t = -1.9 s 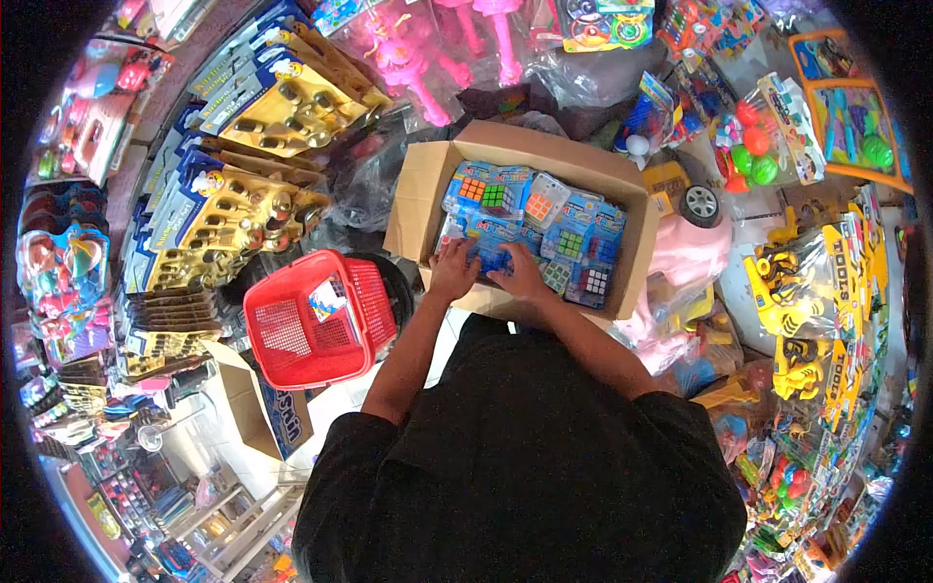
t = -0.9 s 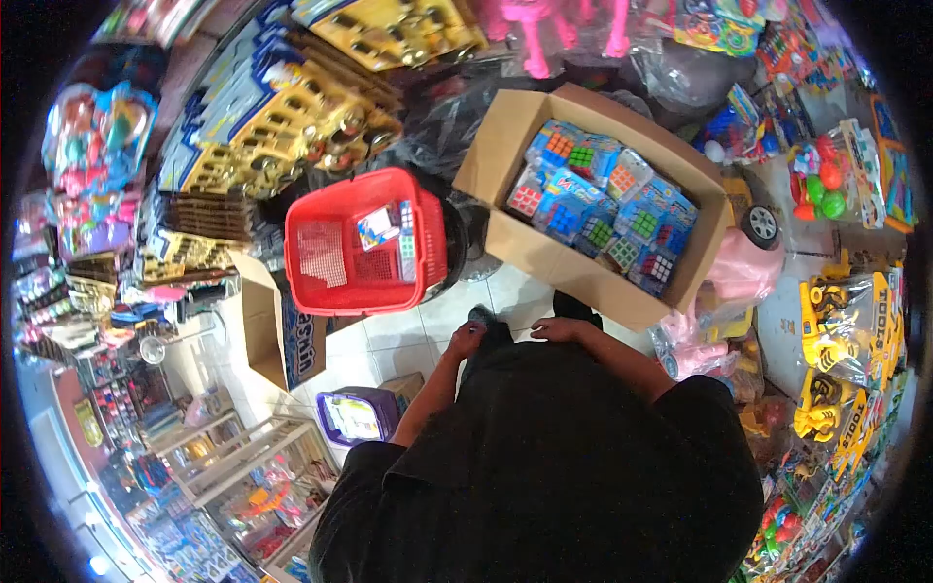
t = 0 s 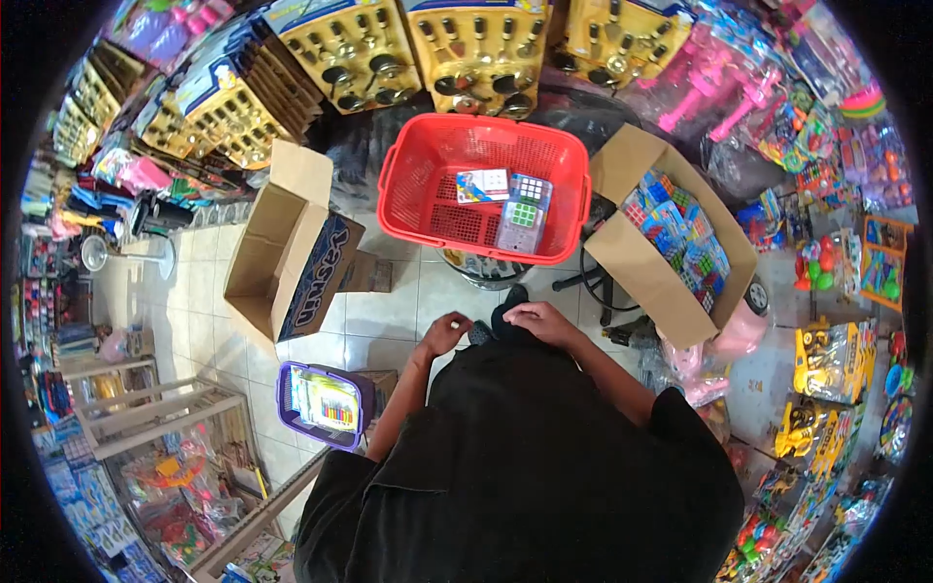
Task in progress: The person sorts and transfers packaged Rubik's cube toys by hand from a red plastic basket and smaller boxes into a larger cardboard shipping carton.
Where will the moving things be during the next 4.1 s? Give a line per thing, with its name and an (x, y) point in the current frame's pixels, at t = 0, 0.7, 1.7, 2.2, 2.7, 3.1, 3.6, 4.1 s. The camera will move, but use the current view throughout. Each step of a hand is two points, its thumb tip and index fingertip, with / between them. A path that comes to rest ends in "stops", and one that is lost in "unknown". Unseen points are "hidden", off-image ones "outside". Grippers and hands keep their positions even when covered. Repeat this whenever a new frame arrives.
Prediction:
green-faced cube in clear white pack: (520, 223) (519, 224) (442, 143) (416, 143) (425, 143) (444, 147) hidden hidden
white-faced cube in colorful white-and-blue pack: (483, 185) (483, 185) (493, 183) (490, 192) (515, 180) (481, 172) (459, 168) (406, 182)
black-edged cube in blue blister pack: (531, 192) (531, 192) (531, 192) (531, 192) (531, 192) (531, 192) (522, 197) (496, 194)
left hand: (471, 324)/(469, 322) (476, 201)/(473, 202) (448, 159)/(446, 146) (416, 155)/(417, 146) (429, 159)/(427, 147) (457, 172)/(456, 153) (436, 163)/(450, 155) (388, 179)/(409, 172)
right hand: (513, 318)/(506, 316) (522, 218)/(522, 196) (484, 163)/(485, 166) (477, 192)/(493, 175) (504, 162)/(512, 170) (475, 155)/(491, 162) (509, 179)/(526, 174) (502, 181)/(527, 165)

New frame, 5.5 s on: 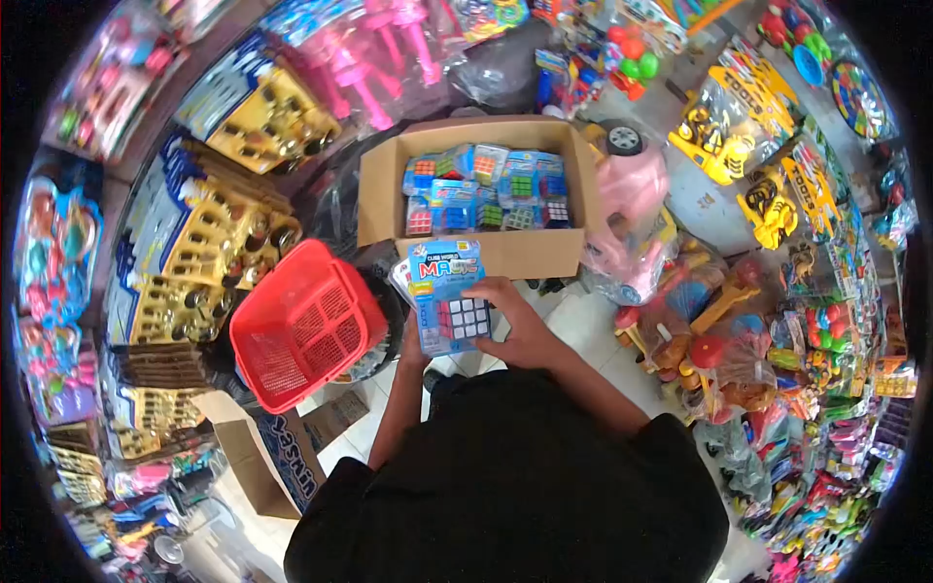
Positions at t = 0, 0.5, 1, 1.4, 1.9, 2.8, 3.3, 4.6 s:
white-faced cube in colorful white-and-blue pack: (404, 277) (477, 237) (454, 169) (486, 169) (539, 139) (524, 182) stops
black-edged cube in blue blister pack: (449, 297) (556, 199) (547, 194) (556, 181) (556, 181) (556, 181) (556, 181) hidden
left hand: (418, 303)/(436, 288) (452, 257)/(465, 248) (438, 195)/(451, 185) (470, 191)/(484, 190) (488, 181)/(492, 188) (491, 205)/(464, 188) (493, 213)/(464, 189) (539, 229)/(517, 200)
right hand: (480, 337)/(469, 292) (565, 233)/(574, 201) (561, 214)/(555, 190) (542, 204)/(543, 167) (538, 187)/(538, 155) (523, 230)/(521, 199) (560, 195)/(573, 183) (571, 227)/(576, 202)

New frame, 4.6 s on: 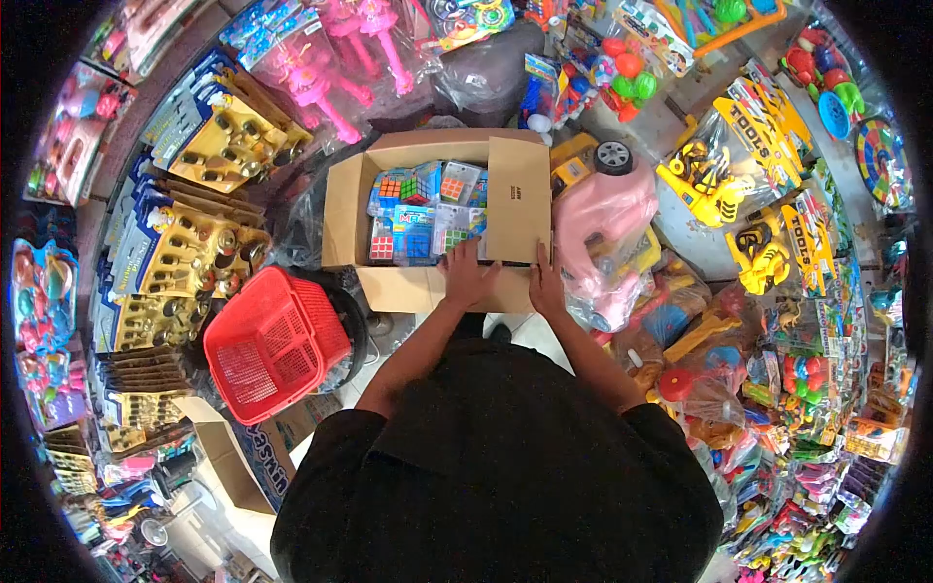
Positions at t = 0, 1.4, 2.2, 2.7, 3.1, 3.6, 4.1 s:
left hand: (498, 268)/(478, 236) (441, 282)/(437, 260) (450, 237)/(446, 198) (377, 247)/(329, 247) (358, 247)/(358, 244) (393, 260)/(364, 230) (438, 260)/(401, 202)
right hand: (534, 266)/(542, 240) (549, 275)/(544, 257) (527, 238)/(556, 211) (495, 231)/(520, 204) (496, 229)/(521, 200) (503, 233)/(530, 203) (510, 226)/(537, 198)

